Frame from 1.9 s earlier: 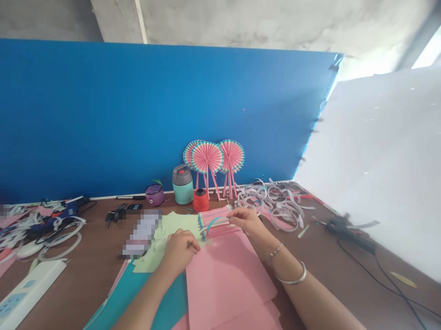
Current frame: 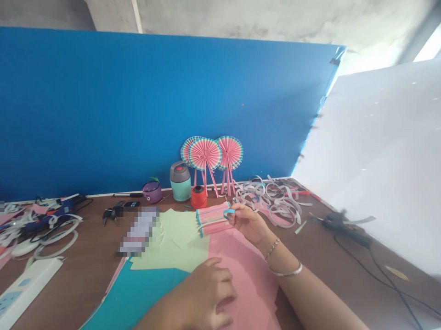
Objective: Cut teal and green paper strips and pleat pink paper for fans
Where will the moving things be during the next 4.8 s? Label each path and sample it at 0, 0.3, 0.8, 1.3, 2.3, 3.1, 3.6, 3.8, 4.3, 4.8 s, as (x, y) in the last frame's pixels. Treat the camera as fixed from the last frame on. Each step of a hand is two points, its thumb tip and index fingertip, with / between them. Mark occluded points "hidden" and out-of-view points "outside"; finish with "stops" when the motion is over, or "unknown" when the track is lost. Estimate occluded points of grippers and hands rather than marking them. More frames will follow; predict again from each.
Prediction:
pink paper sheet: (245, 280) (240, 278) (238, 282) (231, 284) (228, 285) (228, 285) (228, 285) (228, 285) (227, 280) (225, 273)
teal paper strip: (229, 212) (227, 215) (225, 222) (225, 222) (218, 229) (212, 245) (209, 250) (210, 249) (209, 240) (210, 234)
left hand: (236, 327)/(242, 306) (242, 323)/(252, 308) (230, 317)/(215, 319) outside/(249, 312) (207, 239)/(208, 250) (193, 255)/(188, 257) (187, 258)/(185, 262) (187, 256)/(186, 260) (188, 245)/(191, 243) (194, 236)/(194, 233)
right hand: (235, 215)/(234, 209) (233, 218)/(231, 213) (231, 222)/(228, 218) (232, 222)/(228, 217) (233, 223)/(229, 219) (235, 239)/(230, 240) (233, 244)/(226, 242) (233, 244)/(228, 244) (234, 239)/(229, 240) (230, 236)/(229, 235)

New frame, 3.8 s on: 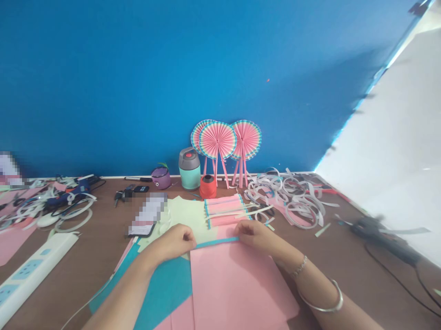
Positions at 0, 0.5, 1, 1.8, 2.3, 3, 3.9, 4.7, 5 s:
pink paper sheet: (236, 285) (235, 280) (233, 272) (224, 264) (232, 273) (232, 278) (225, 278) (224, 281) (224, 282)
teal paper strip: (217, 242) (217, 233) (218, 226) (220, 237) (220, 242) (220, 238) (219, 235) (216, 240) (216, 239)
left hand: (193, 246)/(192, 250) (194, 236)/(198, 234) (201, 227)/(201, 224) (203, 242)/(198, 246) (201, 237)/(200, 241) (201, 237)/(196, 241) (199, 234)/(194, 236) (191, 238)/(192, 239) (190, 239)/(191, 241)
right hand: (242, 239)/(237, 239) (244, 235)/(239, 234) (240, 231)/(239, 230) (242, 229)/(241, 231) (243, 230)/(241, 231) (247, 234)/(244, 237) (248, 235)/(242, 233) (248, 243)/(238, 236) (247, 243)/(238, 236)

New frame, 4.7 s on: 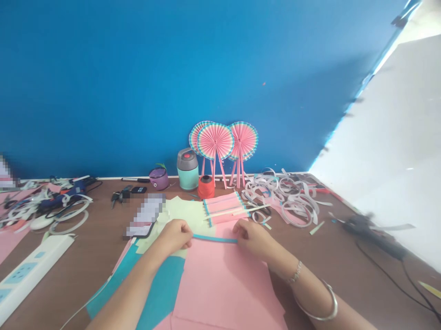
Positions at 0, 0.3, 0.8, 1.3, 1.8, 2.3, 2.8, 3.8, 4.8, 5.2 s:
pink paper sheet: (223, 280) (224, 280) (223, 280) (224, 281) (224, 280) (224, 280) (225, 280) (225, 281) (230, 266) (229, 278)
right hand: (246, 242)/(236, 236) (245, 242)/(236, 235) (246, 242)/(236, 235) (246, 242)/(236, 235) (244, 241)/(236, 235) (244, 242)/(236, 235) (244, 242)/(236, 235) (246, 244)/(236, 236) (249, 233)/(242, 230) (243, 240)/(223, 236)

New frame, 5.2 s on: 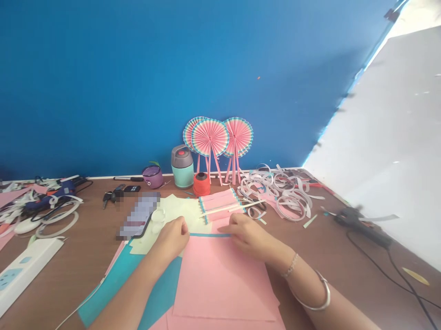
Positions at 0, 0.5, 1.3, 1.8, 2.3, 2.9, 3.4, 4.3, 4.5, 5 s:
teal paper strip: hidden hidden hidden hidden hidden hidden (224, 203) (218, 222) (215, 223) (216, 209)
pale green paper strip: (222, 208) (222, 208) (222, 208) (221, 210) (221, 213) (222, 209) (222, 212) hidden hidden (230, 216)
left hand: (180, 235)/(184, 236) (180, 235)/(184, 236) (182, 219)/(185, 219) (206, 233)/(213, 222) (205, 234)/(213, 225) (205, 236)/(213, 229) (205, 237)/(213, 229) (208, 227)/(211, 220) (210, 230)/(211, 223) (193, 220)/(198, 222)
right hand: (238, 235)/(219, 233) (254, 234)/(241, 240) (252, 209)/(241, 202) (244, 215)/(235, 215) (239, 211)/(236, 215) (238, 212)/(234, 215) (241, 209)/(239, 211) (234, 215)/(229, 217) (235, 215)/(230, 217) (253, 206)/(247, 193)

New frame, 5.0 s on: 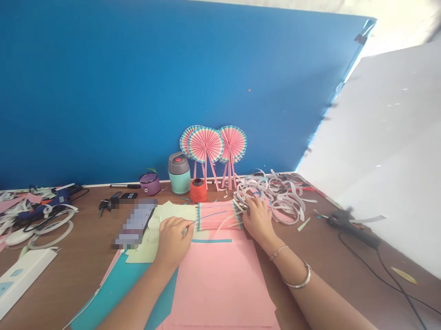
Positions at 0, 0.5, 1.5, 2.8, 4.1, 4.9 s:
teal paper strip: (209, 241) (209, 241) (196, 246) (182, 254) stops
teal paper strip: (212, 214) (215, 230) (231, 218) (227, 241) (228, 241) (232, 239)
left hand: (190, 226)/(195, 229) (208, 236)/(215, 237) (221, 273)/(230, 273) (219, 264)/(223, 269) (220, 265)/(223, 268) (222, 268)/(223, 270)
right hand: (249, 211)/(243, 198) (221, 229)/(217, 233) (232, 218)/(231, 226) (237, 236)/(247, 237) (238, 238)/(244, 242) (246, 237)/(251, 237)

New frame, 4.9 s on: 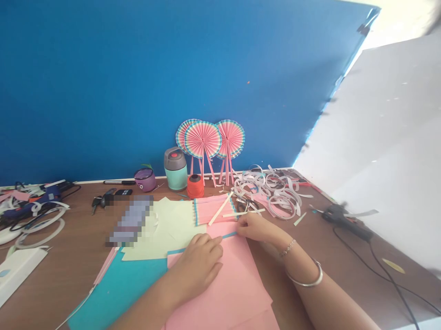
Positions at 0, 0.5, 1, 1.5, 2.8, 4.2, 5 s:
pink paper sheet: (218, 280) (218, 280) (218, 280) (218, 280) (217, 273) (212, 256) (214, 268)
teal paper strip: (178, 250) (178, 250) (178, 250) (178, 250) (179, 250) (200, 226) (206, 233)
teal paper strip: (229, 235) (229, 236) (229, 235) (230, 234) (228, 231) (222, 214) (219, 229)
left hand: (219, 263)/(220, 265) (220, 263)/(220, 265) (220, 263)/(221, 266) (219, 263)/(220, 265) (215, 257)/(221, 255) (196, 230)/(194, 239) (203, 236)/(199, 241)
right hand: (243, 232)/(249, 232) (244, 232)/(249, 232) (245, 231)/(247, 234) (240, 230)/(243, 235) (242, 228)/(243, 233) (250, 199)/(247, 205) (233, 227)/(226, 229)

